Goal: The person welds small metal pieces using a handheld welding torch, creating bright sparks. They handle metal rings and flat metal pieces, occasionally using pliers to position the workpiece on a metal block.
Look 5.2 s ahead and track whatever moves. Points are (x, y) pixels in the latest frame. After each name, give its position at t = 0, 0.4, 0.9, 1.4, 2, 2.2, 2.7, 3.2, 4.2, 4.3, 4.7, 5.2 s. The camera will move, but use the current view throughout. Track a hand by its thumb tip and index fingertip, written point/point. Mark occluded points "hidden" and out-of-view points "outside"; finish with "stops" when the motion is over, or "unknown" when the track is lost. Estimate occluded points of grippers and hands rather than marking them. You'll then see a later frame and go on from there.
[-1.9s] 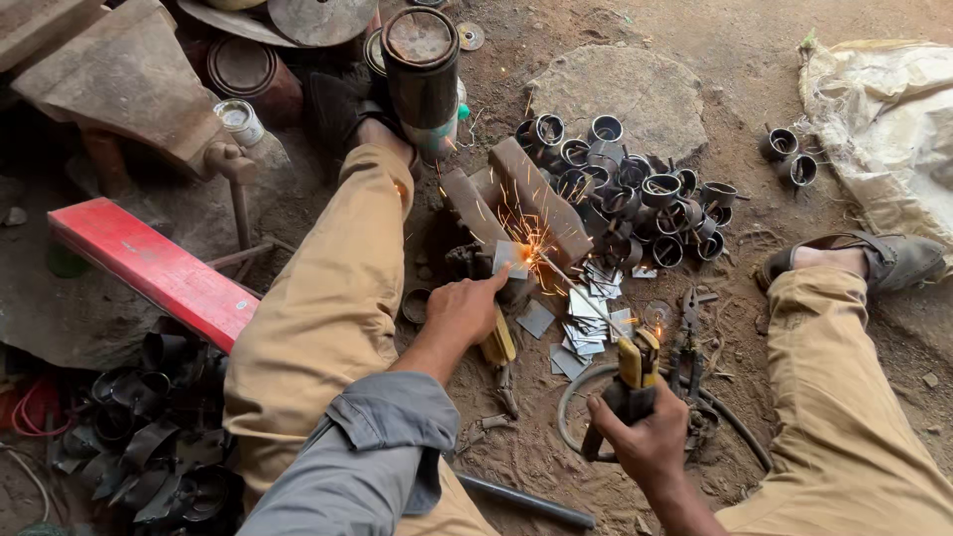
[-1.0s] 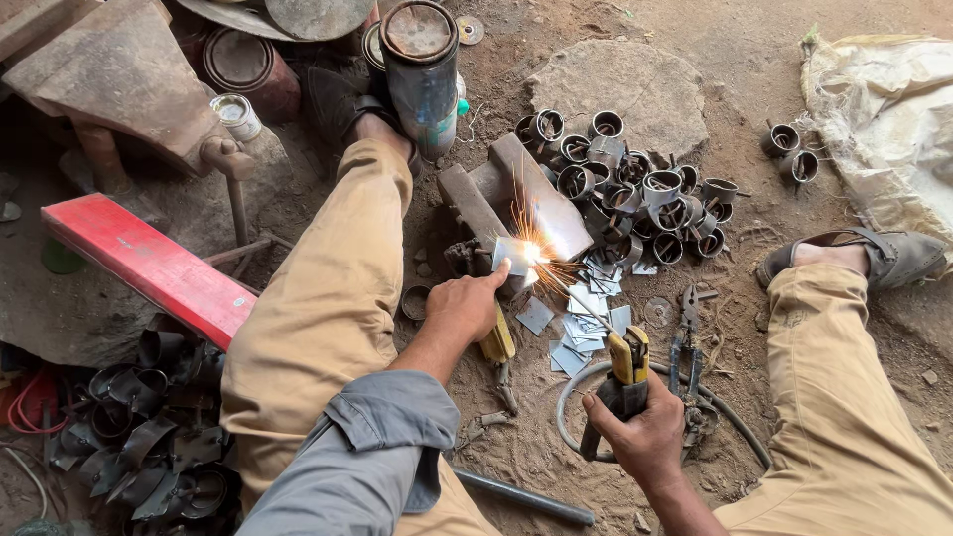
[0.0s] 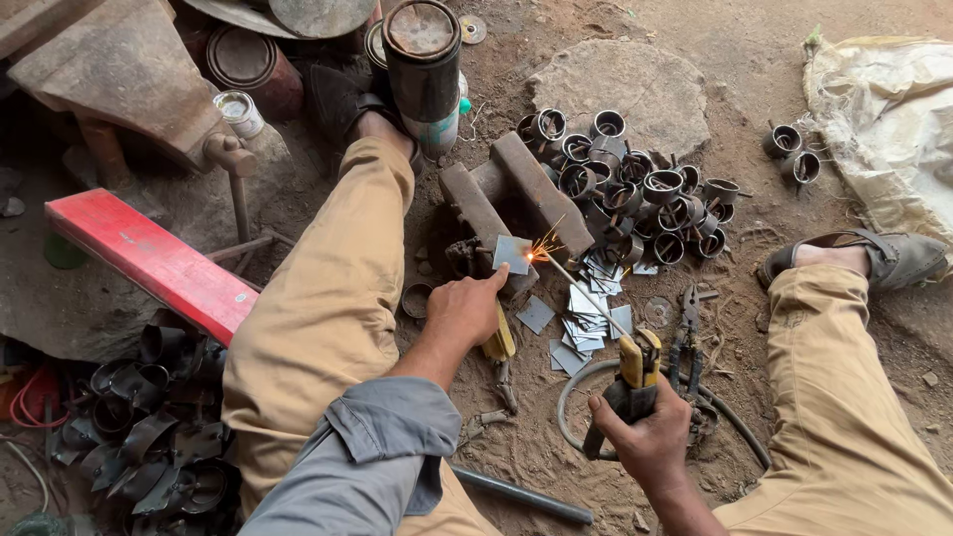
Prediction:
yellow and black welding electrode holder: (637, 383) (627, 378) (635, 384) (613, 369) (597, 356) (597, 357) (600, 364) (598, 361) (601, 365) (601, 365) (599, 364) (618, 369)
left hand: (481, 310)/(505, 265) (481, 311)/(503, 265) (481, 311)/(503, 267) (493, 320)/(504, 270) (500, 324)/(509, 267) (501, 328)/(509, 276) (503, 328)/(509, 272) (505, 351)/(501, 341) (548, 418)/(546, 382) (552, 420)/(549, 383) (542, 417)/(549, 387) (553, 422)/(553, 389)
right hand: (594, 400)/(616, 395) (588, 396)/(609, 393) (592, 396)/(615, 391) (575, 391)/(596, 380) (562, 380)/(582, 368) (562, 383)/(580, 369) (563, 386)/(588, 378) (562, 389)/(584, 377) (567, 387)/(588, 373) (566, 386)/(587, 372) (566, 388)/(584, 376) (577, 384)/(601, 371)

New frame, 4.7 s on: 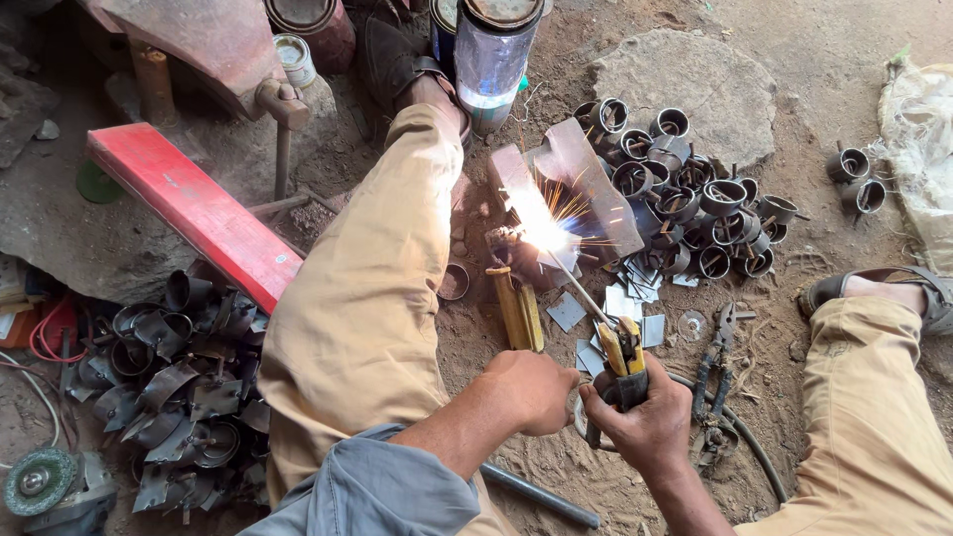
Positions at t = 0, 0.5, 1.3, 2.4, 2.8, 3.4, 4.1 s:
yellow and black welding electrode holder: (625, 369) (644, 377) (628, 371) (630, 374) (625, 373) (643, 382) (629, 371)

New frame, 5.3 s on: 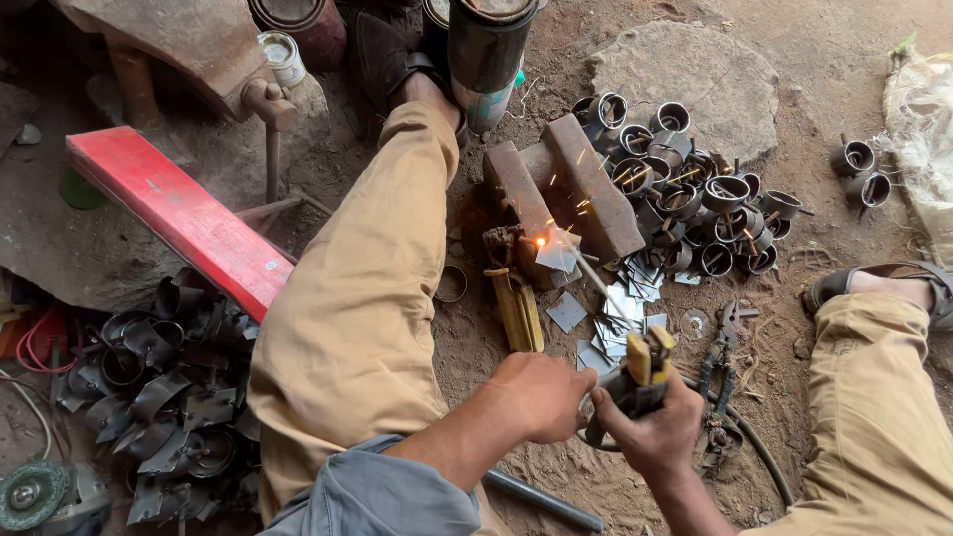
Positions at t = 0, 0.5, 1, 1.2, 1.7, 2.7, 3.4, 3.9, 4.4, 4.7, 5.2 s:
yellow and black welding electrode holder: (645, 381) (634, 370) (632, 370) (632, 370) (668, 378) (631, 374) (631, 375) (667, 377) (634, 373) (630, 372) (696, 380)
right hand: (596, 384)/(619, 373) (590, 384)/(614, 380) (589, 386)/(612, 382) (591, 387)/(611, 381) (614, 386)/(638, 378) (590, 392)/(611, 382) (592, 390)/(609, 381) (614, 389)/(637, 381) (589, 389)/(609, 384) (590, 390)/(610, 380) (636, 391)/(660, 388)

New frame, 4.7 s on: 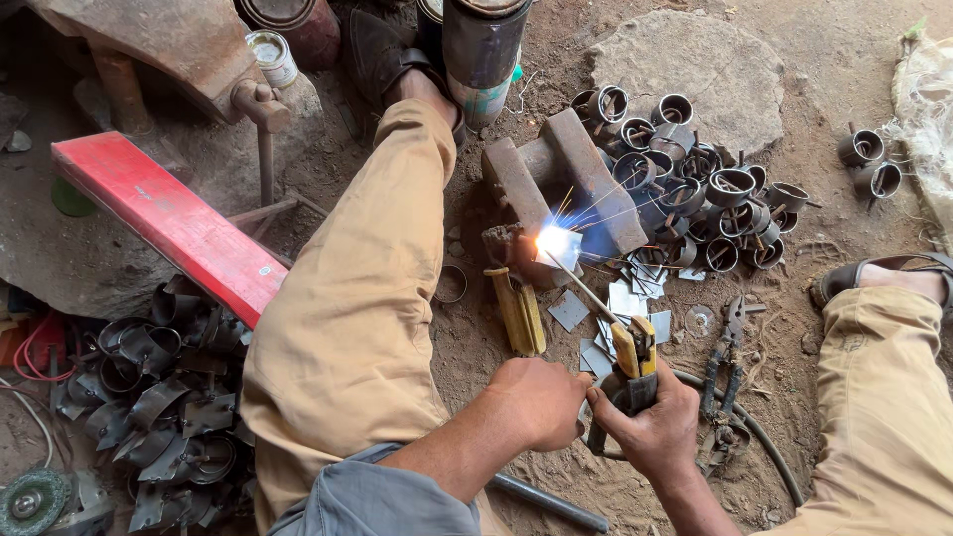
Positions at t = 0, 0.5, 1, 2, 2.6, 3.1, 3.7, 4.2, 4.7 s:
yellow and black welding electrode holder: (634, 371) (702, 378) (742, 370) (677, 361) (674, 361) (671, 360) (692, 367) (673, 362) (670, 362)
left hand: (565, 424)/(573, 391) (572, 420)/(582, 389) (572, 434)/(574, 400) (671, 415)/(632, 417) (673, 414)/(626, 418) (670, 413)/(614, 432) (677, 421)/(630, 415) (669, 418)/(621, 425) (671, 415)/(615, 417)
right hand: (594, 389)/(614, 378) (641, 389)/(665, 386) (679, 386)/(705, 387) (627, 387)/(647, 382) (623, 387)/(643, 378) (622, 383)/(643, 380) (634, 383)/(658, 380) (621, 385)/(640, 380) (618, 386)/(640, 385)

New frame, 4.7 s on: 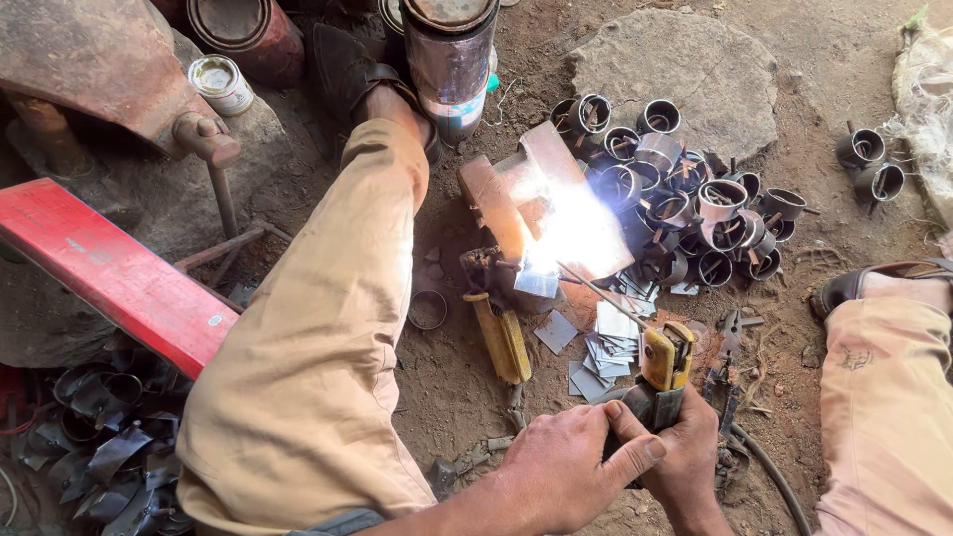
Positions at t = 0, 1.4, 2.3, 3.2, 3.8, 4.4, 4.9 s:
yellow and black welding electrode holder: (663, 383) (646, 425) (646, 422) (645, 420) (669, 435) (705, 400) (645, 371)
left hand: (662, 447)/(606, 442) (656, 487)/(623, 483) (656, 485)/(622, 485) (656, 487)/(630, 482) (671, 501)/(626, 486) (527, 314)/(503, 277) (509, 271)/(497, 236)
right hand: (610, 406)/(633, 403) (607, 447)/(630, 435) (604, 442)/(631, 436) (603, 443)/(628, 431) (617, 444)/(642, 433) (648, 412)/(673, 413) (620, 397)/(654, 380)

